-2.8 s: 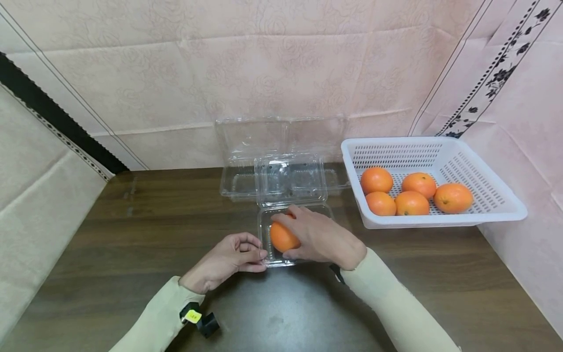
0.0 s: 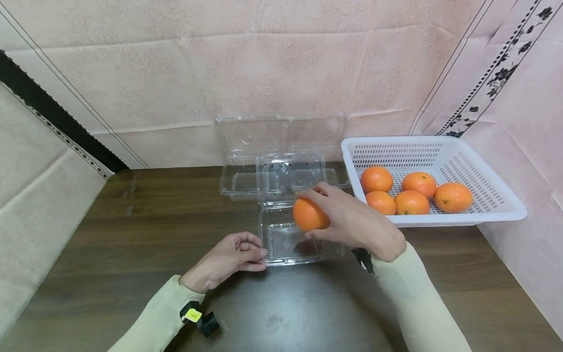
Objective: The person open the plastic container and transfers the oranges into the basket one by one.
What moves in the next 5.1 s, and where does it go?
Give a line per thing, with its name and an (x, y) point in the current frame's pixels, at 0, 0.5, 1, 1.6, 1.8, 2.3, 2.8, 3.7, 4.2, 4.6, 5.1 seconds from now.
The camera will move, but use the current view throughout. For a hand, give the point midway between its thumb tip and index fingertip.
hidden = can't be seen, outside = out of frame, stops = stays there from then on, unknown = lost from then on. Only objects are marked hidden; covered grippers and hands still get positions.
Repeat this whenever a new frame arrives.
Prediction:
orange: (311, 213) (317, 209) (325, 207) (339, 200) (343, 198) (355, 194) (371, 190) (387, 192) (385, 196) (384, 196) (382, 199)
right hand: (300, 217) (306, 213) (313, 211) (327, 203) (333, 200) (344, 194) (358, 188) (372, 192) (376, 193) (375, 192) (410, 191)

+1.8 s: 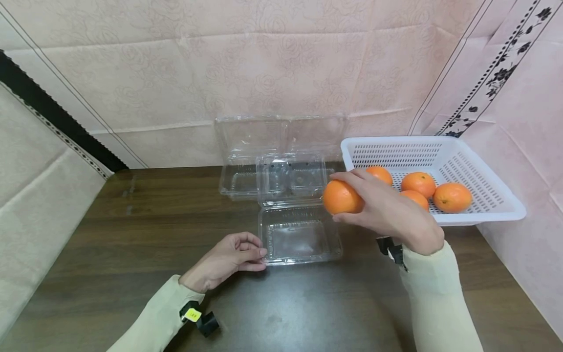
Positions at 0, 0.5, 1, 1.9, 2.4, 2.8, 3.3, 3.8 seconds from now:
orange: (342, 198) (354, 194) (370, 190) (386, 192) (385, 196) (383, 196) (381, 199) (381, 201)
right hand: (332, 200) (343, 194) (358, 188) (371, 192) (375, 193) (375, 192) (409, 191) (379, 211)

